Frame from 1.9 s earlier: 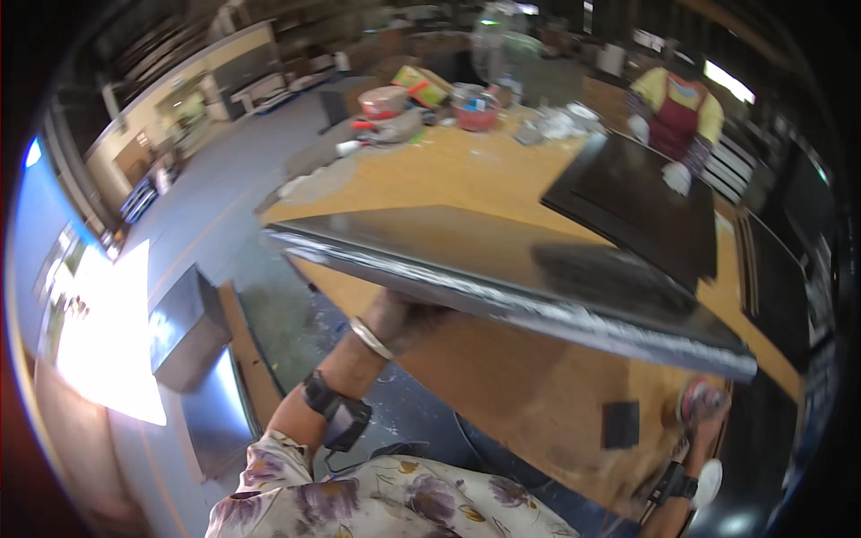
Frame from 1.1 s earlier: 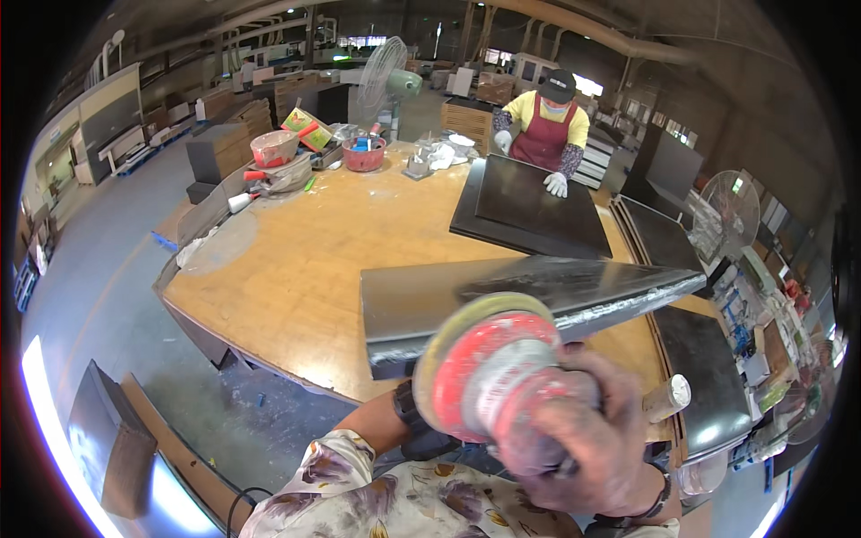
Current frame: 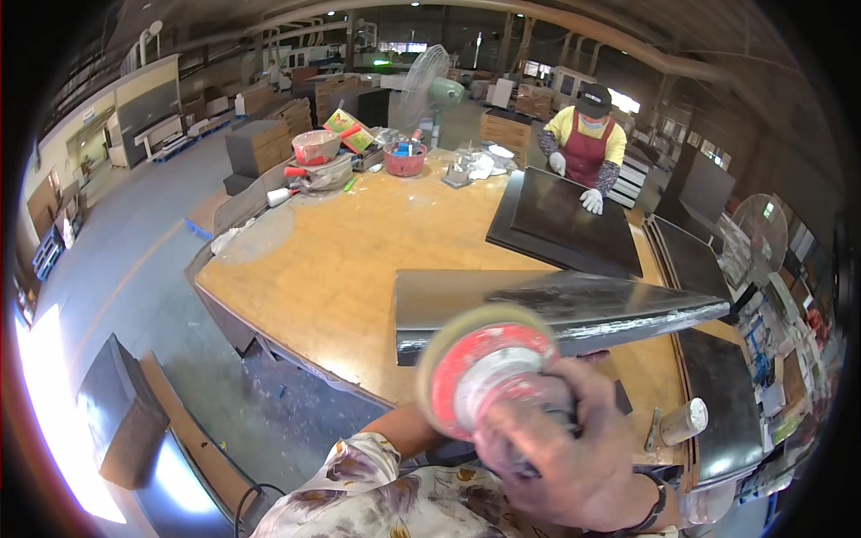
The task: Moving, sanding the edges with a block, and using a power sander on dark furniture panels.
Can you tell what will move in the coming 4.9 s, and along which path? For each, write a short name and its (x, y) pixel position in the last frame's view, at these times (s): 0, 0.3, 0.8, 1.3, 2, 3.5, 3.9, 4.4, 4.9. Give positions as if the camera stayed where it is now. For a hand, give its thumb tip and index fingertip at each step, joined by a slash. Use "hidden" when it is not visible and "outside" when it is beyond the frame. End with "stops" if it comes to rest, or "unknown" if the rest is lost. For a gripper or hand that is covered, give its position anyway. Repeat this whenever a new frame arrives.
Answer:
dark glossy furniture panel: (545, 303) (518, 310) (551, 305) (546, 312) (562, 305) (561, 314) (551, 307) (559, 301) (551, 314)
red orbital power sander: (495, 381) (596, 370) (535, 353) (663, 346) (665, 351) (700, 355) (663, 348) (616, 348) (680, 352)
left hand: (569, 405)/(592, 358) (557, 396)/(578, 359) (533, 369)/(545, 351) (509, 339)/(534, 332) (516, 345)/(534, 318) (482, 325)/(506, 310) (479, 326)/(499, 309) (442, 319)/(473, 312) (476, 338)/(485, 324)
right hand: (512, 437)/(518, 404) (592, 413)/(627, 363) (521, 416)/(537, 379) (649, 382)/(689, 348) (654, 380)/(694, 353) (685, 374)/(719, 353) (649, 385)/(684, 356) (601, 391)/(619, 368) (673, 383)/(705, 349)

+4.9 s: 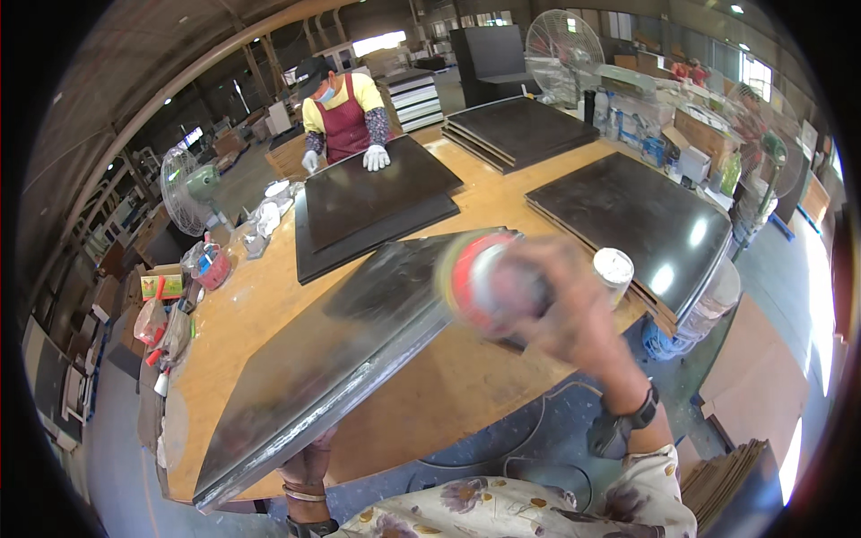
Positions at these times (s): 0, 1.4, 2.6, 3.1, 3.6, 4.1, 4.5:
dark glossy furniture panel: (343, 343) (375, 371) (312, 398) (304, 399) (287, 398) (232, 431) (243, 413)
red orbital power sander: (491, 282) (298, 462) (300, 482) (277, 494) (404, 412) (228, 510) (228, 504)
left hand: (286, 428)/(293, 404) (322, 463)/(340, 442) (353, 455)/(374, 439) (313, 483)/(325, 458) (317, 450)/(331, 438) (274, 511)/(268, 469) (290, 503)/(288, 456)
right hand: (519, 315)/(522, 255) (306, 499)/(267, 475) (331, 501)/(284, 467) (313, 523)/(276, 508) (433, 436)/(403, 399) (254, 528)/(218, 512) (263, 537)/(221, 529)

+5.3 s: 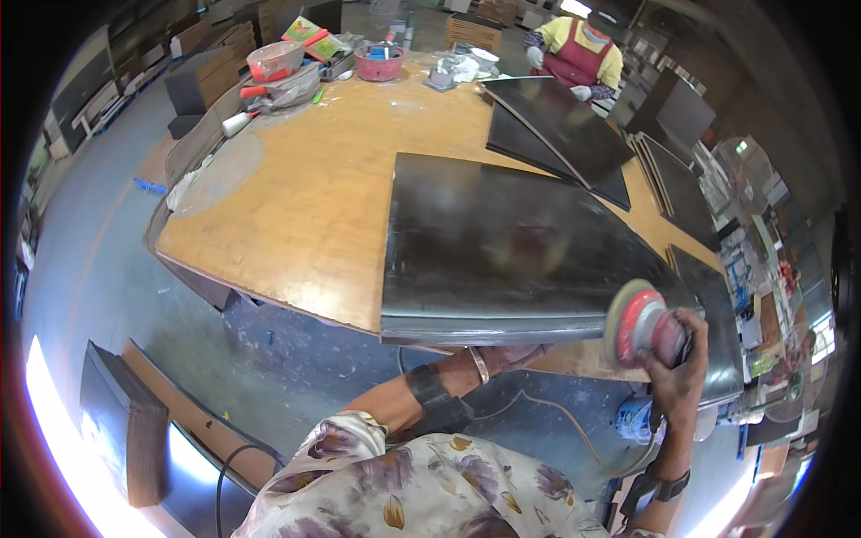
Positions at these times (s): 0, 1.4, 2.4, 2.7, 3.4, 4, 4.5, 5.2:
dark glossy furniture panel: (518, 242) (519, 256) (531, 256) (531, 259) (488, 278) (492, 295) stops
red orbital power sander: (646, 327) (696, 338) (648, 297) (644, 281) stops
dark gray sanding block: hidden hidden (609, 319) (609, 319) (628, 353) (585, 405) (520, 406) (498, 395)
left hand: (552, 314)/(569, 314) (481, 301)/(501, 297) (412, 292)/(418, 276) (404, 307)/(413, 292) (402, 406)/(411, 403) (321, 298)/(317, 279) (399, 308)/(400, 279) (439, 327)/(465, 305)
right hand: (641, 360)/(674, 315) (692, 354)/(717, 332) (645, 297)/(659, 280) (629, 293)/(645, 273) (629, 354)/(634, 333) (576, 406)/(611, 394) (512, 399)/(552, 408) (470, 388)/(519, 405)

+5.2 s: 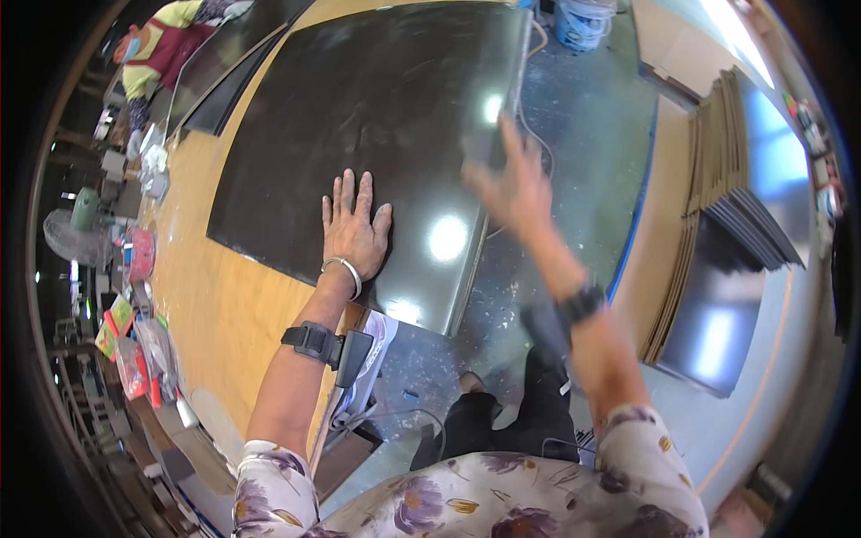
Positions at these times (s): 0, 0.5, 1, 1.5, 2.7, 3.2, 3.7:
dark gray sanding block: (484, 148) (475, 150) (461, 192) (429, 322) (473, 190) (466, 271) (451, 237)
left hand: (383, 210)/(361, 175) (383, 211)/(362, 172) (377, 218)/(356, 179) (383, 205)/(359, 170) (407, 209)/(391, 173) (417, 202)/(398, 168) (388, 185)/(357, 160)
right hand: (465, 183)/(503, 124) (469, 181)/(481, 115) (459, 217)/(464, 152) (418, 332)/(424, 275) (455, 214)/(481, 154) (455, 285)/(470, 212) (444, 244)/(466, 178)

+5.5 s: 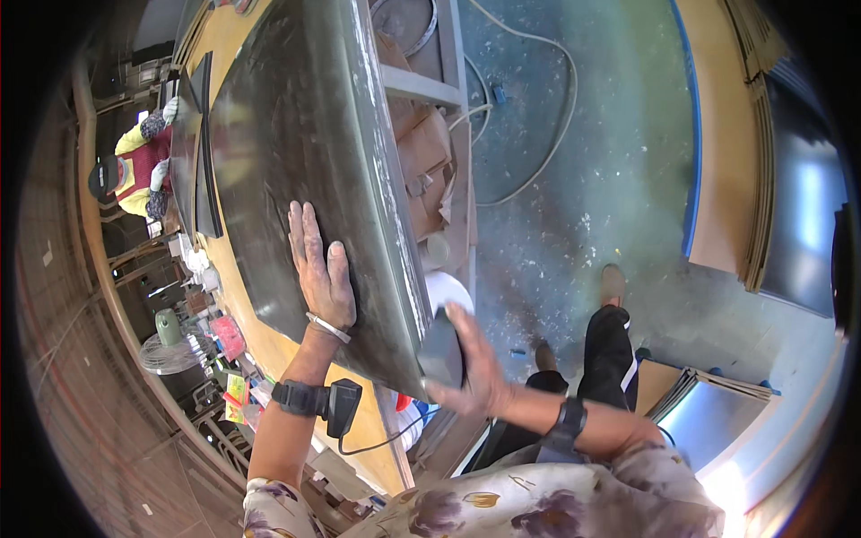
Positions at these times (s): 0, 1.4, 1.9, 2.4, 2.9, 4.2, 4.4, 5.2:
dark gray sanding block: (441, 350) (487, 185) (455, 259) (456, 333) (463, 369) (462, 408) (466, 348) (432, 347)
left hand: (335, 242)/(307, 201) (378, 259)/(339, 218) (366, 262)/(333, 222) unknown
right hand: (418, 362)/(442, 271) (446, 193)/(548, 107) (437, 293)/(507, 217) (447, 352)/(492, 295) (453, 375)/(503, 332) (464, 425)/(463, 380) (454, 381)/(495, 293) (420, 345)/(440, 281)

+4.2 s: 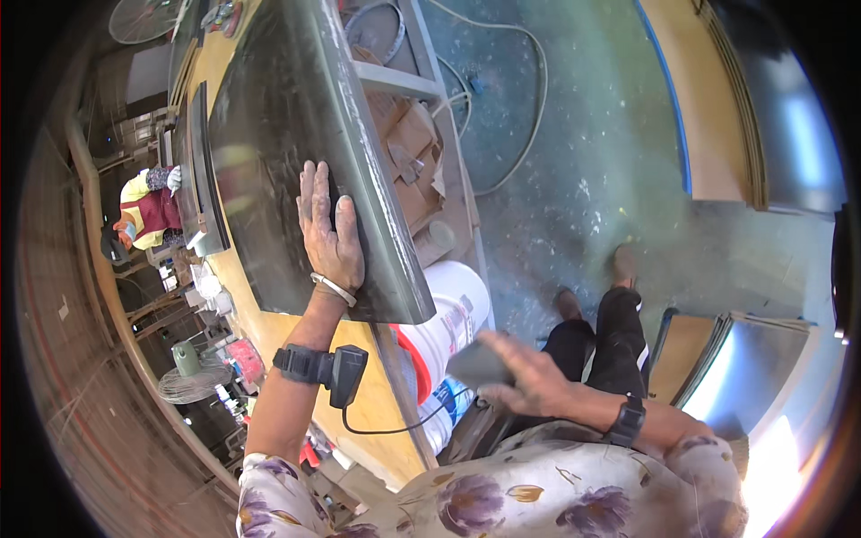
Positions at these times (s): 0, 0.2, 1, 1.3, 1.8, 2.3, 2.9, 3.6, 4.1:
dark gray sanding block: (478, 366) (459, 268) (423, 274) (386, 202) (406, 281) (443, 353) (386, 217) (483, 315) (428, 287)
left hand: (344, 201)/(321, 163) (342, 195)/(323, 164) (341, 201)/(326, 167) (339, 200)/(324, 165) (345, 203)/(328, 170) (339, 198)/(327, 163) (327, 188)/(319, 158) (335, 183)/(325, 155) (340, 191)/(317, 162)
right hand: (483, 389)/(473, 331) (454, 311)/(478, 203) (411, 275)/(420, 201) (374, 215)/(382, 138) (394, 271)/(398, 196) (448, 369)/(448, 310) (386, 251)/(379, 171) (467, 331)/(475, 251) (408, 284)/(422, 207)

